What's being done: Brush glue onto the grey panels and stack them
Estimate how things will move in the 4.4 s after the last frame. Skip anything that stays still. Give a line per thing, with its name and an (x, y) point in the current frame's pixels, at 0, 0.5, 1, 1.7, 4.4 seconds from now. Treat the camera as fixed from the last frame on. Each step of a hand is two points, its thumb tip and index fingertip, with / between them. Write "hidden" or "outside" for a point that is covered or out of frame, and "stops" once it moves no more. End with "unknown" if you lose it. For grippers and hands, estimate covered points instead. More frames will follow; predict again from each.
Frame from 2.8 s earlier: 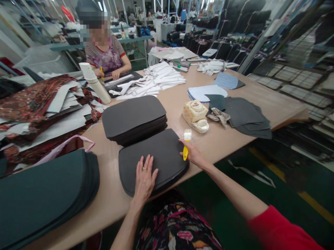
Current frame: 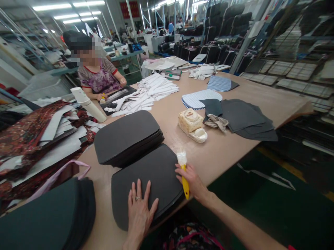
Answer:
yellow-handled glue brush: (184, 175) (171, 170) (173, 171) (180, 167) (98, 204)
grey rounded panel: (147, 186) (148, 188) (150, 184) (151, 177) (137, 208)
dark green rounded panel: (34, 221) (34, 221) (34, 221) (34, 221) (61, 248)
left hand: (153, 198)/(150, 182) (156, 206)/(154, 189) (157, 176)/(152, 165) (164, 166)/(164, 157) outside
right hand: (180, 176)/(176, 173) (168, 173)/(163, 170) (169, 174)/(166, 170) (174, 170)/(170, 167) (90, 218)/(83, 200)

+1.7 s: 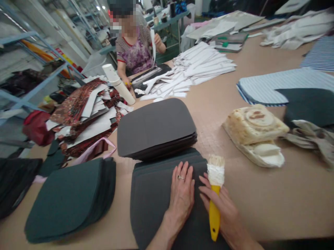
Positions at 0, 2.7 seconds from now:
yellow-handled glue brush: (215, 197) (102, 216)
grey rounded panel: (170, 212) outside
dark green rounded panel: (65, 199) (73, 231)
left hand: (189, 182)/(191, 168) outside/(85, 240)
right hand: (204, 195)/(199, 189) (93, 230)/(90, 203)

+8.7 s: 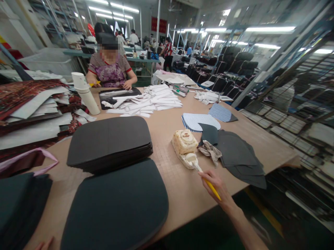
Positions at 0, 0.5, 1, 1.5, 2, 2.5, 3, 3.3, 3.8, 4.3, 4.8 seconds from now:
yellow-handled glue brush: (206, 179) (220, 178) (194, 150) (70, 134) (66, 138) (78, 118) (88, 111) (115, 108) (153, 107) (154, 123) (166, 145)
right hand: (203, 178)/(198, 174) (209, 173)/(210, 173) (182, 140)/(180, 141) (51, 140)/(64, 140) (50, 144)/(60, 146) (66, 120)/(79, 123) (81, 113)/(87, 114) (110, 108)/(115, 111) (146, 107)/(148, 110) (148, 122)/(148, 124) (156, 143)/(156, 141)

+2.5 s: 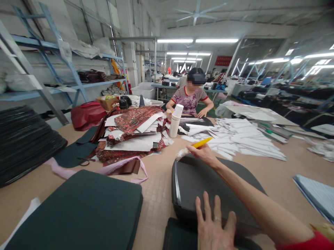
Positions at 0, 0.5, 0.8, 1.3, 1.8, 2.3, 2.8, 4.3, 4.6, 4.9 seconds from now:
yellow-handled glue brush: (194, 147) (200, 141) (227, 144) (292, 162) (310, 195) outside (224, 215) (284, 219) outside outside
left hand: outside/(235, 214) (232, 237)/(233, 211) (232, 242)/(231, 209) (218, 228)/(231, 209) (213, 227)/(234, 209) (229, 230)/(233, 205) (172, 185)/(185, 173) (193, 193)/(205, 180) (233, 219)/(232, 190) (230, 210)/(232, 187)
right hand: (187, 146)/(190, 151) (196, 142)/(195, 142) (223, 144)/(222, 146) (279, 157)/(273, 160) (297, 188)/(287, 188) outside (215, 212)/(209, 212) (275, 218)/(275, 224) outside outside

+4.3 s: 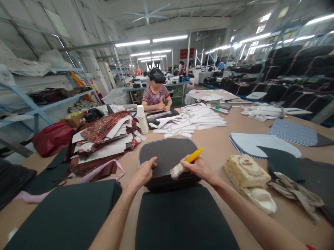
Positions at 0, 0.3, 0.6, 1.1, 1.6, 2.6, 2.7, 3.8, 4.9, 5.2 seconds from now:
yellow-handled glue brush: (187, 162) (240, 155) (259, 159) (215, 143) (272, 195) (253, 236) (251, 235) (243, 233) (247, 235) (239, 238)
grey rounded panel: (168, 156) (168, 156) (168, 156) (169, 148) (177, 157) (187, 227) (187, 229) (183, 230) (187, 230) (186, 232)
left hand: (148, 170)/(157, 159) (172, 175)/(172, 158) (172, 171)/(174, 156) (161, 155)/(165, 154) (94, 210)/(72, 183) outside/(130, 221) outside/(130, 222) outside/(134, 220) unknown
right hand: (181, 163)/(185, 166) (229, 156)/(233, 162) (248, 156)/(239, 154) (204, 155)/(205, 139) (234, 187)/(233, 174) (234, 241)/(233, 213) (233, 241)/(232, 213) (232, 242)/(228, 215) (233, 242)/(230, 220) (235, 245)/(224, 225)

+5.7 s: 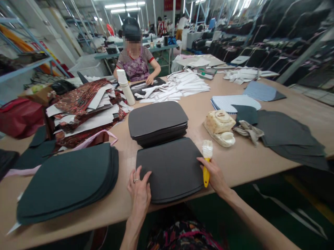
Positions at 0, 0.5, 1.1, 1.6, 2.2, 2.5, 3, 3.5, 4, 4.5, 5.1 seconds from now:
yellow-handled glue brush: (207, 163) (210, 173) (209, 168) (209, 170) (214, 166) (192, 167) (183, 163) (187, 161) (180, 154) (181, 153) (179, 152)
grey rounded panel: (171, 169) (172, 168) (177, 155) (177, 155) (180, 166) (176, 173) (171, 173) (168, 170) (163, 169) stops
left hand: (145, 183)/(150, 173) (168, 159)/(170, 154) (185, 140)/(184, 142) (184, 140)/(183, 143) (173, 155)/(177, 148) (154, 171)/(156, 163) (143, 174)/(139, 166) (140, 173)/(141, 167) (138, 170)/(139, 166) (139, 170)/(138, 164) (141, 173)/(139, 163)
right hand: (204, 166)/(198, 159) (205, 173)/(199, 166) (204, 174)/(198, 165) (202, 178)/(197, 167) (202, 171)/(199, 167) (187, 173)/(185, 171) (177, 170)/(174, 166) (181, 171)/(178, 165) (175, 161)/(173, 154) (177, 160)/(174, 152) (176, 161)/(171, 152)

